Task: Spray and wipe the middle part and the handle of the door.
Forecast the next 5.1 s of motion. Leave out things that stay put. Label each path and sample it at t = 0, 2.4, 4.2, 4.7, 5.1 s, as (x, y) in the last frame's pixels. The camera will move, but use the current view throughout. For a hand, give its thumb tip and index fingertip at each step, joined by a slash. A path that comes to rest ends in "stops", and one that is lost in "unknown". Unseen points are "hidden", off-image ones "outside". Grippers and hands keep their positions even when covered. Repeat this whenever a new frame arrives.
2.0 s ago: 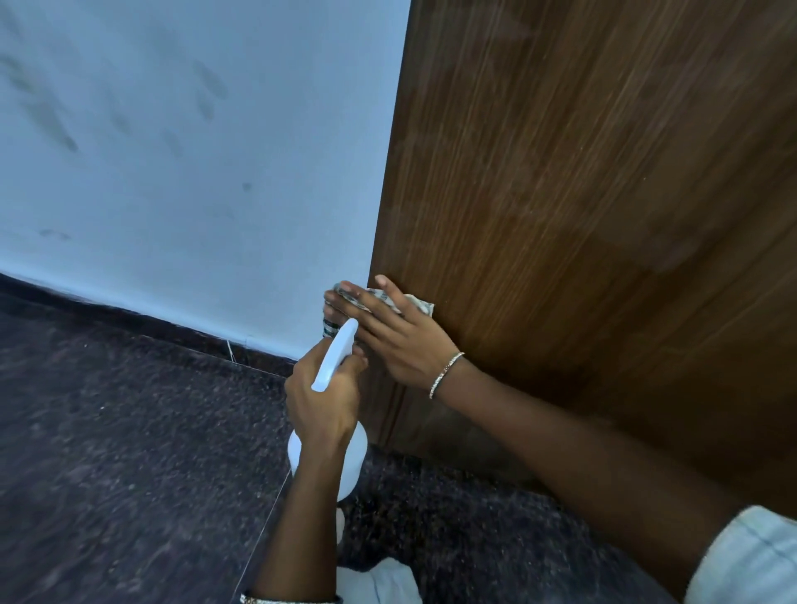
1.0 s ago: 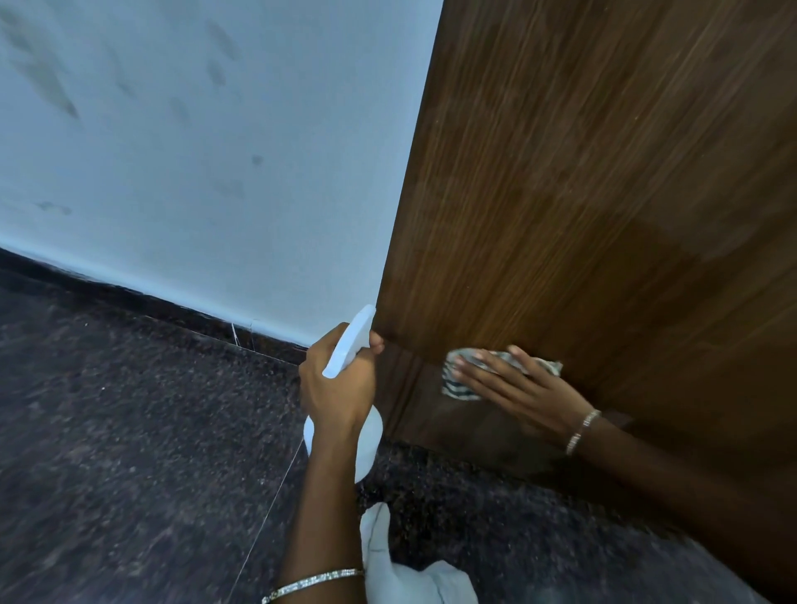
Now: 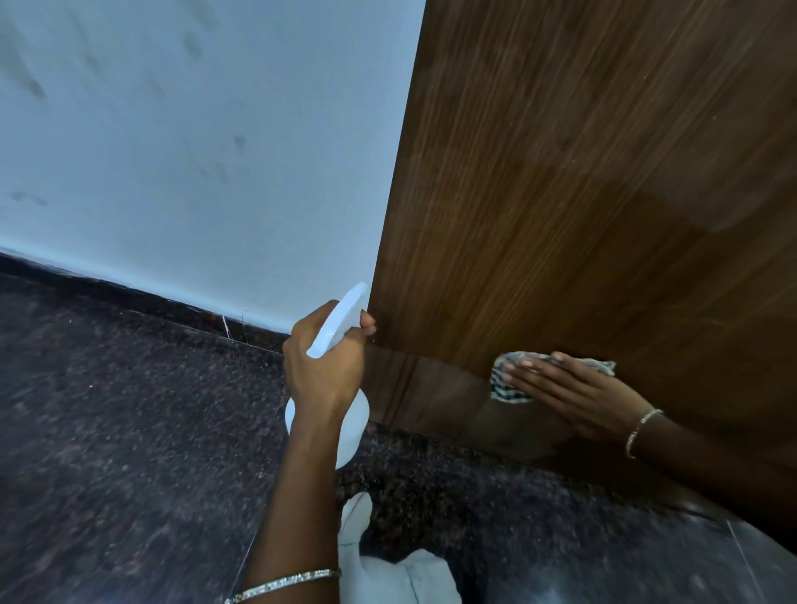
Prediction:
white spray bottle: (331, 384) (441, 442) hidden (318, 415) (318, 465)
left hand: (357, 321)/(368, 315) (477, 414)/(486, 410) unknown

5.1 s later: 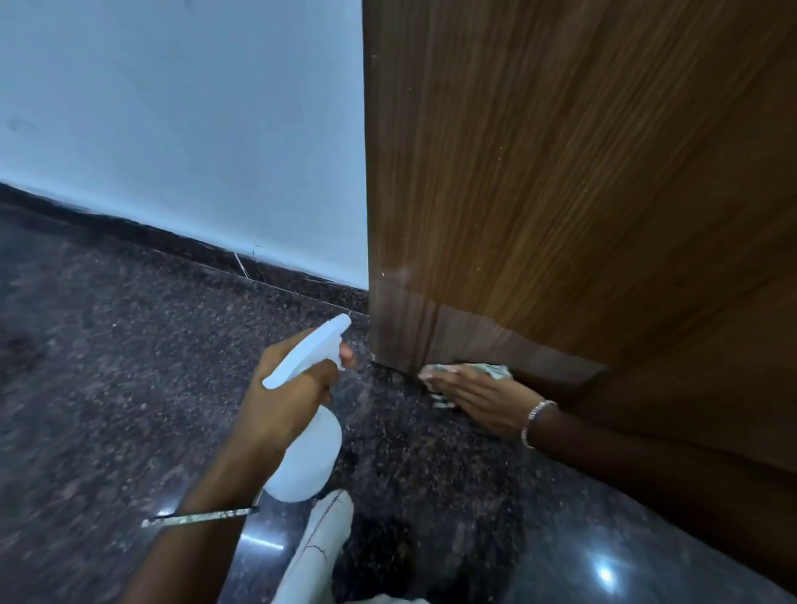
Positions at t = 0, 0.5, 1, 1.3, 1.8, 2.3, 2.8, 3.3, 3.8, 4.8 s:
white spray bottle: (308, 423) (302, 428) (297, 437) (314, 439) (302, 434) (278, 442) (297, 434) (317, 431) (349, 426) (379, 430)
checkered cloth: hidden (412, 363) (398, 358) (393, 356) (402, 293) (392, 349) (411, 332) (434, 320) (465, 375) (536, 361)
left hand: (332, 370)/(349, 351) (319, 376)/(336, 357) (314, 381)/(333, 363) (329, 376)/(344, 356) (318, 374)/(338, 355) (294, 385)/(314, 367) (313, 381)/(335, 364) (335, 380)/(355, 365) (365, 381)/(387, 361) (402, 393)/(424, 379)

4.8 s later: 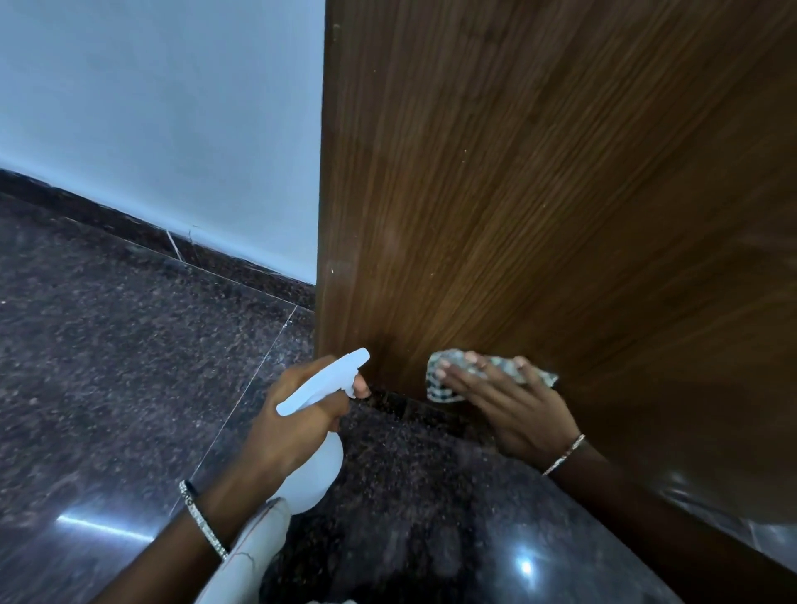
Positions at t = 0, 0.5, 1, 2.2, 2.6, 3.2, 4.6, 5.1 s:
white spray bottle: (314, 440) (337, 442) (336, 433) (347, 449) (364, 445) (206, 356) hidden hidden
checkered cloth: (481, 371) (496, 376) (510, 381) (521, 427) (554, 432) (427, 302) hidden hidden
left hand: (343, 399)/(367, 386) (367, 400)/(384, 382) (357, 395)/(382, 386) (376, 408)/(394, 400) (389, 409)/(418, 401) (255, 297)/(291, 264) unknown

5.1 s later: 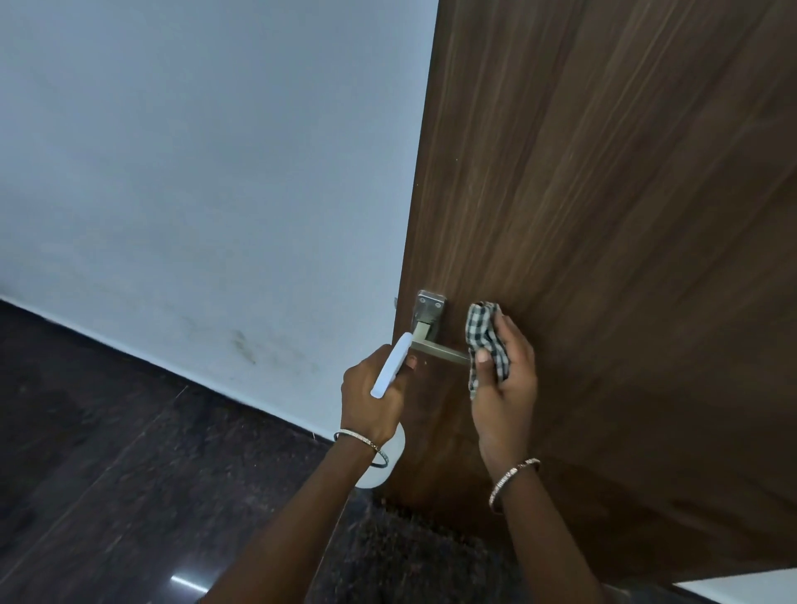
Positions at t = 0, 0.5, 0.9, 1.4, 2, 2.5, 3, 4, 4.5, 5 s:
white spray bottle: (382, 423) (357, 385) (349, 364) (338, 359) (346, 357) (347, 355) (352, 350) (327, 353) (295, 338) (306, 340)
checkered cloth: (486, 339) (428, 320) (430, 318) (433, 307) (424, 314) (462, 329) (426, 331) (419, 353) (412, 346) (429, 299)
left hand: (410, 360)/(408, 357) (388, 333)/(388, 325) (386, 320)/(387, 306) (376, 313)/(376, 299) (382, 311)/(377, 294) (377, 312)/(380, 304) (387, 308)/(380, 289) (358, 312)/(360, 308) (323, 299)/(325, 295) (333, 301)/(336, 297)
right hand: (483, 347)/(496, 316) (412, 331)/(430, 318) (428, 316)/(438, 328) (416, 314)/(430, 303) (432, 305)/(440, 316) (463, 333)/(476, 328) (407, 333)/(438, 321) (431, 356)/(446, 351) (386, 342)/(414, 349) (406, 331)/(436, 298)

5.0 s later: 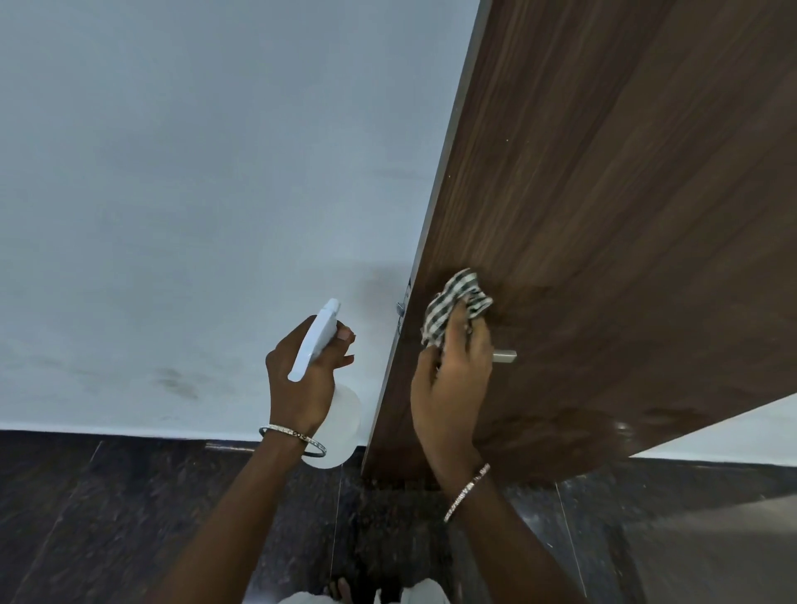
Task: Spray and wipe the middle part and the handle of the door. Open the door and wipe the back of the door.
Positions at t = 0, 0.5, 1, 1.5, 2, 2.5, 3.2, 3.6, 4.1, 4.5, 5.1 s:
white spray bottle: (325, 392) (332, 391) (356, 401) (360, 470) (356, 506) outside outside outside outside outside outside
checkered cloth: (455, 304) (403, 345) (458, 338) (468, 335) (460, 337) (556, 528) outside outside outside outside outside
brown wooden door: (604, 243) (604, 243) (604, 243) (643, 249) (652, 257) (759, 372) outside outside outside outside outside
left hand: (343, 335)/(345, 328) (351, 330)/(351, 325) (379, 337)/(378, 327) (384, 395)/(383, 381) (381, 421)/(381, 409) (405, 549)/(391, 506) outside outside outside outside outside
right hand: (435, 346)/(464, 302) (405, 357)/(405, 346) (446, 337)/(469, 338) (467, 322)/(467, 343) (454, 334)/(465, 352) (553, 519)/(553, 526) outside outside outside outside outside

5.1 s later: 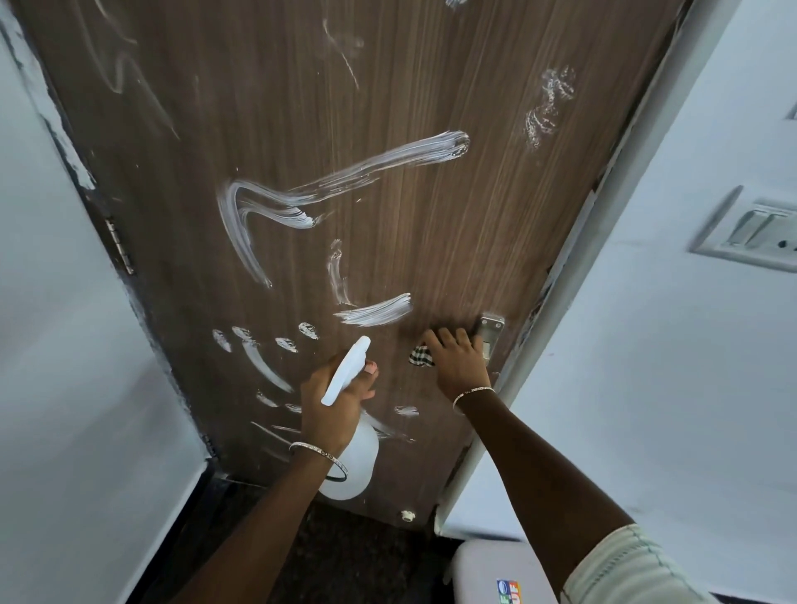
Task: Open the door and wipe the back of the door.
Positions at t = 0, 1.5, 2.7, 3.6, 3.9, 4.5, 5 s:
white spray bottle: (346, 427) (69, 162) outside outside outside outside outside
checkered cloth: (423, 355) (332, 52) outside outside outside outside outside
brown wooden door: (355, 224) outside stops
left hand: (372, 367)/(363, 355) (90, 33)/(95, 30) outside outside outside outside outside
right hand: (442, 361)/(432, 343) (352, 10)/(335, 4) outside outside outside outside outside

